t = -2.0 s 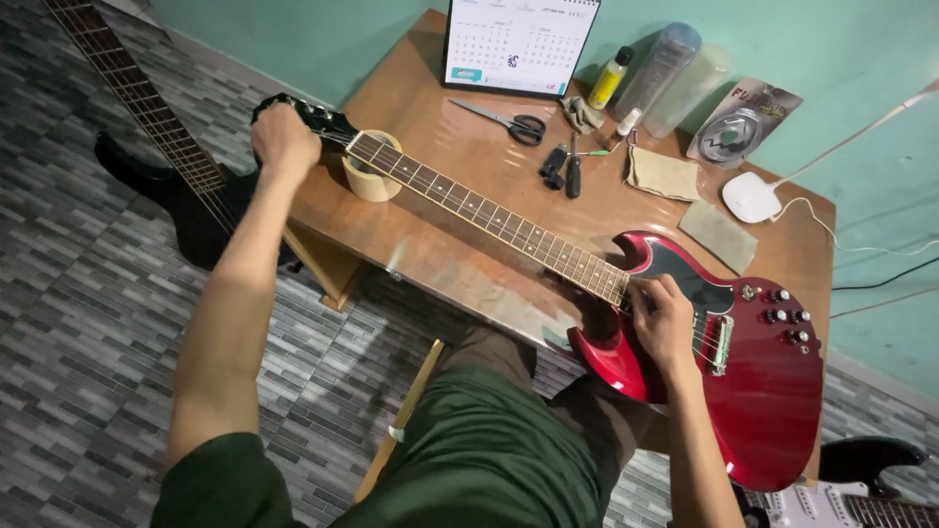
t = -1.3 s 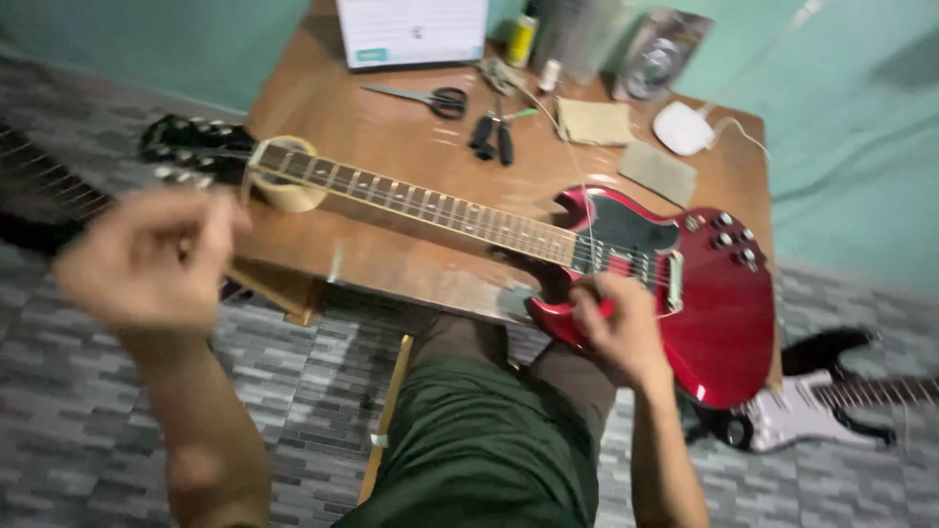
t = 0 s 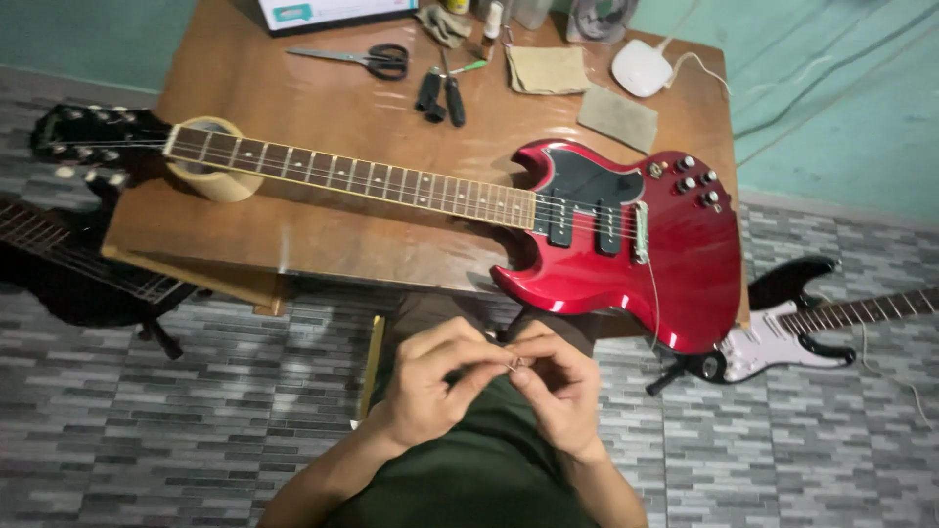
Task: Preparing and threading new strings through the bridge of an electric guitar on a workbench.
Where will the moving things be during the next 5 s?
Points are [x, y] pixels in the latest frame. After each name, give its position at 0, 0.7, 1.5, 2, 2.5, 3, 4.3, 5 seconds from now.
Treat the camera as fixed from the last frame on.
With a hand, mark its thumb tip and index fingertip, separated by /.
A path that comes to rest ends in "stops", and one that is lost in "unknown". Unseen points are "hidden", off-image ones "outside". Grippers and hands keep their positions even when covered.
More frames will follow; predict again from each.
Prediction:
thin metal guitar string: [640, 359] [631, 350] [632, 348] [582, 373] [577, 373] [579, 376] [582, 373] [590, 368]
left hand: [502, 362]/[510, 357] [473, 367]/[475, 367] [478, 354]/[474, 354] [470, 416]/[477, 410] [494, 359]/[490, 356] [484, 312]/[484, 313] [494, 322]/[502, 313] [510, 346]/[516, 345]
right hand: [515, 373]/[508, 360] [508, 381]/[503, 377] [503, 358]/[509, 366] [490, 381]/[491, 392] [518, 345]/[516, 357] [487, 346]/[496, 354] [506, 324]/[515, 323] [538, 327]/[531, 345]

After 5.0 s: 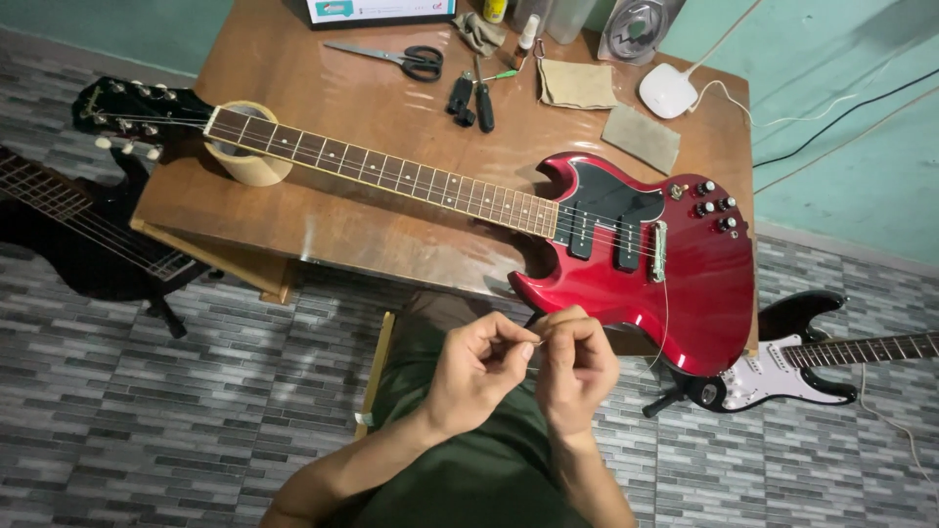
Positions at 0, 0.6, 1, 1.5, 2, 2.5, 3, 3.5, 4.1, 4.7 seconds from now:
left hand: [529, 348]/[535, 347] [531, 353]/[542, 352] [535, 353]/[542, 350] [537, 360]/[538, 359] [540, 375]/[539, 380] [532, 347]/[534, 346] [543, 361]/[549, 361] [548, 386]/[552, 387] [553, 383]/[550, 385] [550, 395]/[548, 403]
right hand: [560, 330]/[551, 348] [566, 341]/[559, 356] [567, 353]/[561, 364] [568, 353]/[560, 363] [561, 357]/[563, 379] [541, 365]/[542, 361] [568, 363]/[567, 364] [575, 369]/[575, 386] [586, 380]/[582, 380] [580, 397]/[577, 391]

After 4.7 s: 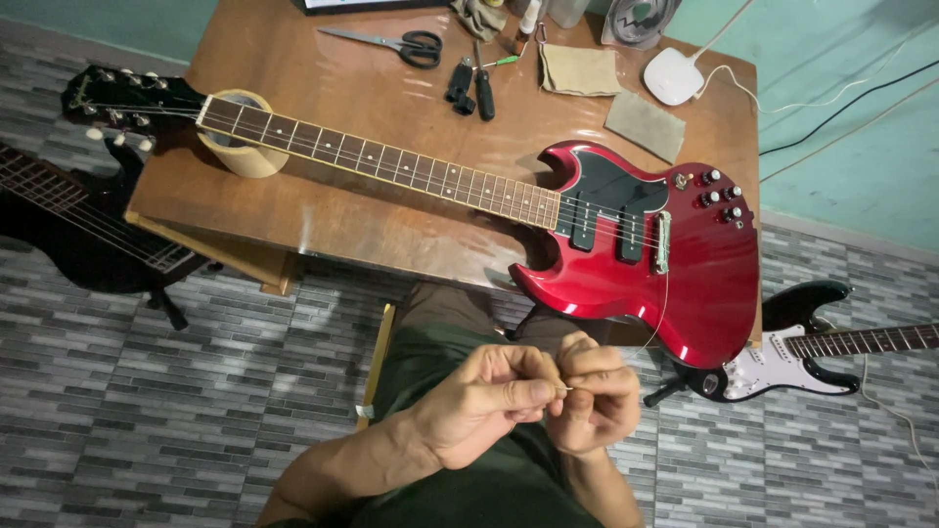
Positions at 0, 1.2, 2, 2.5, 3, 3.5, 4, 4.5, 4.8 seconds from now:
thin metal guitar string: [609, 364] [610, 367] [613, 363] [605, 365] [587, 370] stops
left hand: [552, 391]/[550, 399] [547, 389]/[547, 394] [523, 326]/[528, 323] [537, 327]/[544, 321] [524, 335]/[525, 334] [527, 344]/[532, 333] [532, 343]/[537, 341] [539, 331]/[542, 326] [540, 330]/[549, 324]
right hand: [582, 394]/[579, 387] [567, 389]/[566, 381] [540, 326]/[533, 319] [555, 320]/[554, 315] [552, 347]/[555, 351] [544, 342]/[549, 334] [550, 349]/[552, 343] [553, 333]/[559, 331] [555, 333]/[564, 332]

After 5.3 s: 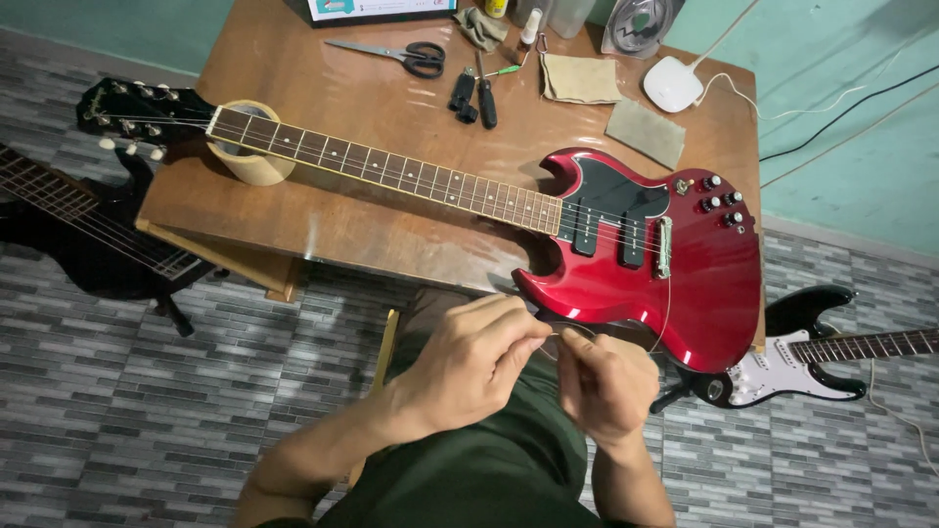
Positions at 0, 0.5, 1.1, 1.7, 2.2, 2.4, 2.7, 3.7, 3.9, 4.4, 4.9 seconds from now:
thin metal guitar string: [587, 367] [581, 385] [588, 370] stops
left hand: [538, 333]/[540, 341] [545, 347]/[542, 350] [556, 340]/[559, 341] [543, 325]/[550, 341] [550, 344]/[543, 357] [552, 344]/[554, 336] [556, 340]/[557, 332] [549, 347]/[547, 347] [547, 366]/[544, 366] [543, 346]/[539, 349] [538, 360]/[536, 357]
right hand: [563, 339]/[569, 336] [567, 350]/[562, 348] [571, 346]/[562, 344] [558, 327]/[567, 328] [561, 348]/[569, 352] [579, 340]/[571, 342] [583, 340]/[568, 326] [558, 354]/[565, 350] [560, 379]/[562, 377] [558, 357]/[563, 353] [556, 355]/[556, 342]

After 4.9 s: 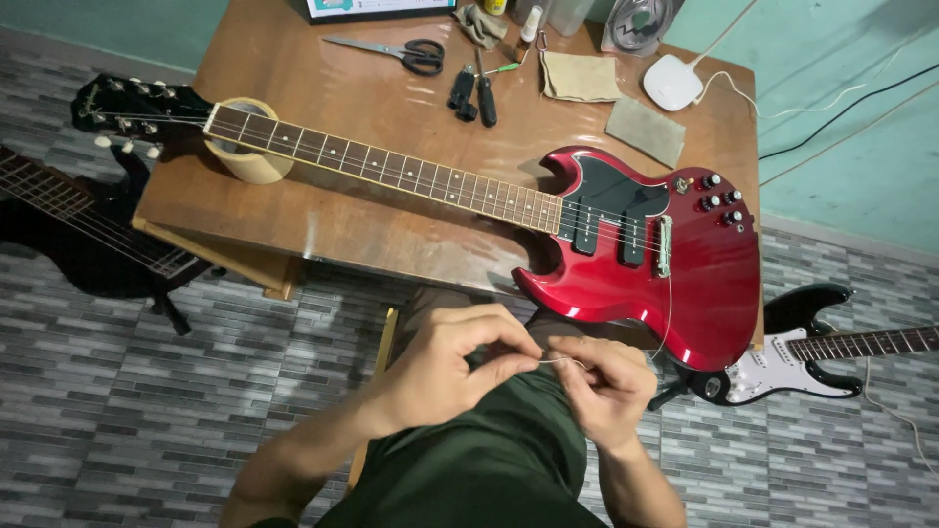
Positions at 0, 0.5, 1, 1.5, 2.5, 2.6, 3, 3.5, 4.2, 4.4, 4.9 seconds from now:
thin metal guitar string: [584, 367] [584, 367] [596, 353] [589, 363] [575, 367] [576, 366] [589, 358] [583, 358] [557, 375] [577, 368] [593, 356]
left hand: [538, 361]/[536, 358] [539, 348]/[535, 348] [549, 336]/[543, 338] [543, 354]/[547, 352] [530, 372]/[544, 336] [536, 355]/[542, 337] [534, 328]/[525, 339] [529, 331]/[531, 332] [500, 323]/[504, 321] [507, 325]/[520, 311] [517, 333]/[530, 338]
right hand: [555, 355]/[555, 342] [552, 359]/[557, 348] [557, 347]/[566, 347] [568, 356]/[565, 341] [560, 350]/[560, 349] [561, 350]/[560, 349] [550, 343]/[556, 337] [555, 347]/[569, 332] [541, 343]/[539, 340] [528, 331]/[526, 324] [535, 325]/[534, 323]

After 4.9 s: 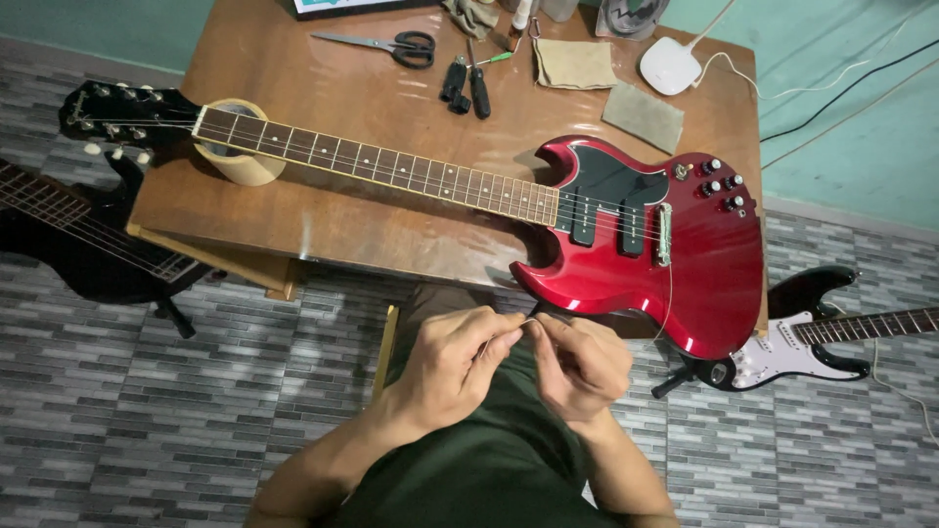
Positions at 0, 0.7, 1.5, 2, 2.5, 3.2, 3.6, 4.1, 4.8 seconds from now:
thin metal guitar string: [587, 352] [483, 291] [500, 290] [527, 350] [527, 350] [527, 350] [527, 350] [527, 350] [676, 316]
left hand: [514, 328]/[528, 333] [182, 193]/[171, 189] [259, 215]/[248, 214] [310, 306]/[309, 312] [370, 317]/[369, 315] [385, 315]/[383, 313] [391, 323]/[389, 324] [388, 322]/[389, 327] [401, 376]/[409, 379]
right hand: [533, 320]/[532, 317] [550, 308]/[545, 278] [657, 263]/[670, 232] [664, 342]/[667, 336] [567, 362]/[564, 367] [600, 374]/[593, 387] [581, 361]/[575, 379] [588, 360]/[585, 388] [741, 295]/[732, 295]

